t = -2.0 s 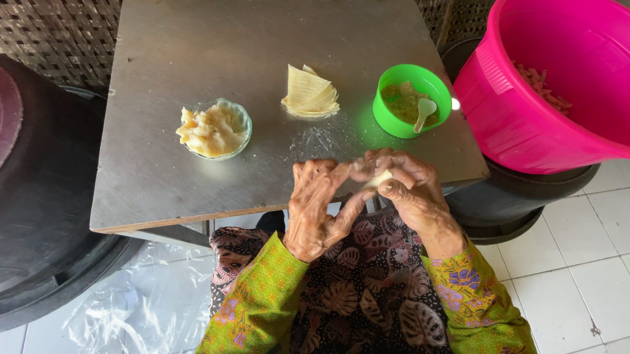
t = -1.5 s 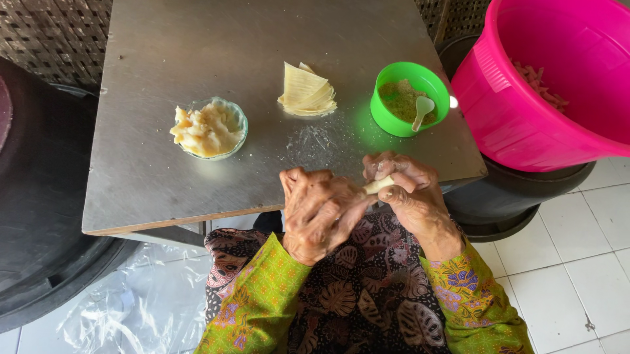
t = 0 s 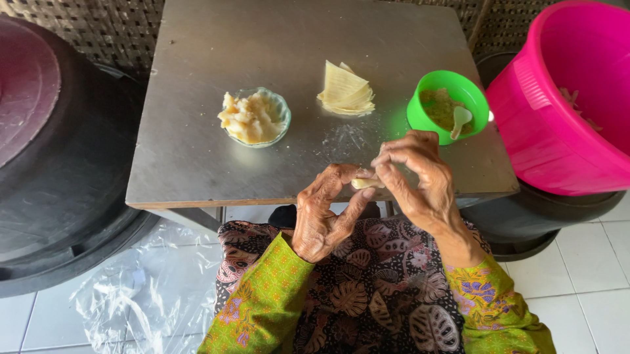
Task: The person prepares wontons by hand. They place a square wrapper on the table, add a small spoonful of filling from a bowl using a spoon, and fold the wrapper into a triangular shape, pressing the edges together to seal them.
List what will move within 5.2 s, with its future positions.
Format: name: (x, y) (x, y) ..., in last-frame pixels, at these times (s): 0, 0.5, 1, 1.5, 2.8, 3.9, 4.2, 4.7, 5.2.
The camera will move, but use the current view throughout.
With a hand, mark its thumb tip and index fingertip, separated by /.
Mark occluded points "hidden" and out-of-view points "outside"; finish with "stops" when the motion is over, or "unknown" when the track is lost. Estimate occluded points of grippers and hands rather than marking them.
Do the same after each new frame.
small rolled wonton: (365, 183) (273, 177) (238, 173) (258, 169) (296, 179) (327, 180) (336, 182) (374, 185) hidden
left hand: (371, 194)/(369, 175) (274, 186)/(269, 172) (240, 180)/(232, 167) (263, 176)/(252, 160) (302, 186)/(294, 170) (331, 192)/(317, 177) (341, 193)/(327, 178) (361, 199)/(349, 177) (337, 175)/(324, 154)
right hand: (379, 167)/(380, 163) (291, 153)/(279, 140) (278, 153)/(267, 141) (285, 164)/(286, 150) (320, 182)/(300, 162) (344, 190)/(349, 178) (351, 190)/(355, 178) (395, 187)/(410, 166) unknown

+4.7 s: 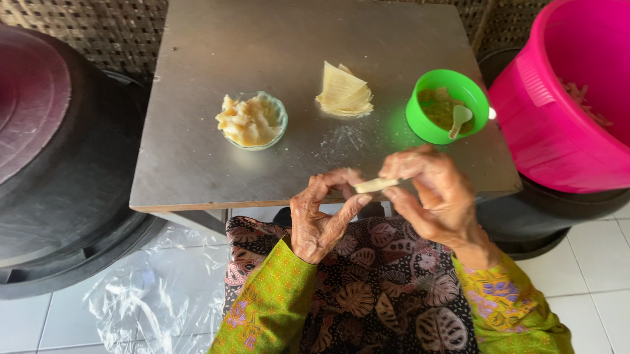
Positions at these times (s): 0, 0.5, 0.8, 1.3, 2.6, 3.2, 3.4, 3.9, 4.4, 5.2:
triangular wonton wrapper: hidden hidden (335, 85) (341, 63) (346, 157) (339, 168) (343, 175) stops
left hand: (363, 199)/(351, 178) (339, 176)/(325, 155) (338, 175)/(322, 154) (332, 172)/(315, 152) (348, 187)/(338, 150) (335, 177)/(340, 172) (332, 190)/(337, 185) (334, 196)/(334, 189) stops

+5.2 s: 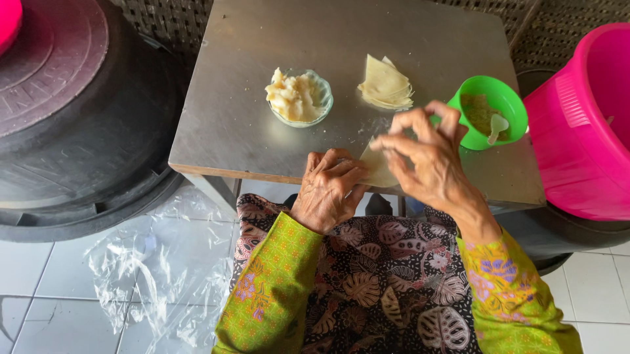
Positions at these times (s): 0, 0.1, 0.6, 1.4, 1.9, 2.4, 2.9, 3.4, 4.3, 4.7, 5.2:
left hand: (364, 186)/(365, 174) (365, 185)/(364, 174) (365, 185)/(365, 175) (367, 185)/(366, 175) (368, 185)/(366, 172) (369, 185)/(365, 172) (371, 187)/(370, 178) (370, 186)/(369, 180) (367, 184)/(366, 179) (365, 183)/(367, 178) (376, 179)/(380, 171)
right hand: (389, 156)/(377, 150) (367, 136)/(359, 127) (326, 130)/(320, 120) (321, 135)/(319, 112) (317, 137)/(323, 121) (347, 152)/(360, 128) (399, 165)/(378, 147) (402, 175)/(383, 162) (404, 166)/(384, 159) (405, 180)/(393, 171) (397, 180)/(404, 169)

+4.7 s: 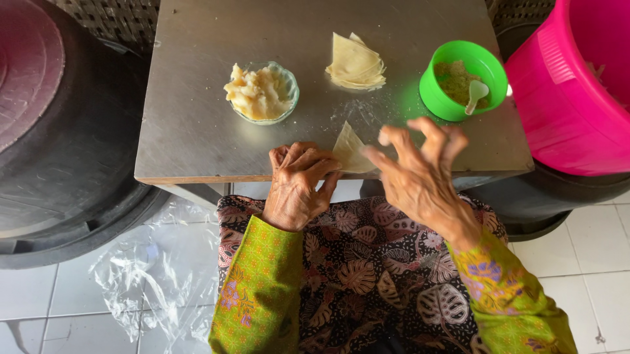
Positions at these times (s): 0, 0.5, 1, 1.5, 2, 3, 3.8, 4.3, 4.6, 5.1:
triangular wonton wrapper: (350, 151) (357, 144) (362, 112) (359, 124) stops
white plastic spoon: (475, 94) (475, 94) (475, 94) (475, 94) (485, 84) (465, 91) (451, 91) (382, 120) (383, 123) (391, 123)
left hand: (337, 172)/(338, 167) (347, 166)/(350, 158) (345, 124)/(353, 115) (344, 143)/(342, 136) (343, 144)/(340, 136) (343, 144)/(336, 133) (348, 145)/(337, 118) (347, 151)/(336, 113) stops
right hand: (380, 163)/(366, 155) (372, 164)/(377, 152) (377, 116)/(381, 116) (450, 119)/(454, 102) (486, 84)/(488, 78) (504, 66)/(496, 74) (499, 72)/(497, 80) (422, 98)/(415, 108) (417, 105)/(410, 109) (424, 109)/(418, 111)

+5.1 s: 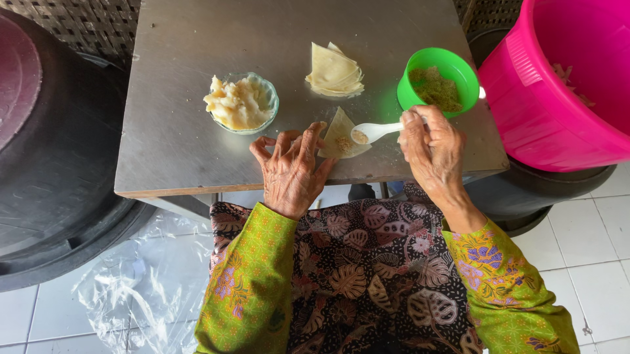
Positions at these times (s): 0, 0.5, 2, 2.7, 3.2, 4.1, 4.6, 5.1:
triangular wonton wrapper: (342, 138) (342, 138) (343, 134) (341, 130) (340, 127) (339, 123) (343, 125) (342, 128)
white plastic spoon: (374, 131) (378, 126) (444, 86) stops
left hand: (332, 161)/(319, 122) (328, 158)/(320, 122) (328, 155)/(326, 137) (336, 151)/(341, 139) (341, 154)/(345, 140) (338, 138)/(337, 132) (336, 143)/(338, 134) (336, 141)/(337, 129)
right hand: (404, 116)/(400, 118) (416, 113)/(409, 117) (368, 152)/(364, 143) (356, 151)/(352, 143) (355, 152)/(348, 136) (353, 150)/(349, 137) (352, 149)/(351, 135) (352, 144)/(352, 133)

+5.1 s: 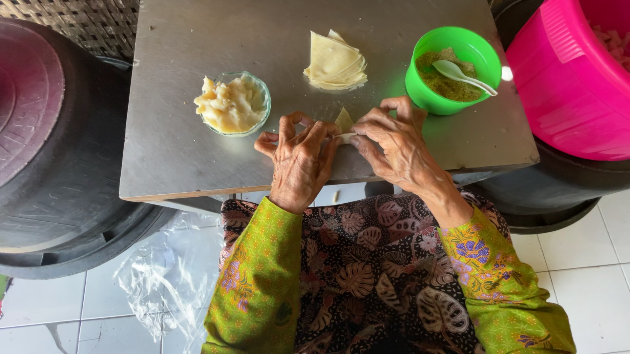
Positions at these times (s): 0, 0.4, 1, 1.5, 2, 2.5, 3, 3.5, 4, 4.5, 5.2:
left hand: (336, 142)/(336, 130) (337, 143)/(334, 131) (333, 138)/(331, 131) (332, 138)/(333, 129) (331, 136)/(327, 125) (333, 145)/(332, 138) (331, 142)/(334, 127) (333, 145)/(336, 127) (333, 141)/(336, 128) (333, 137)/(336, 115) (332, 133)/(334, 114)

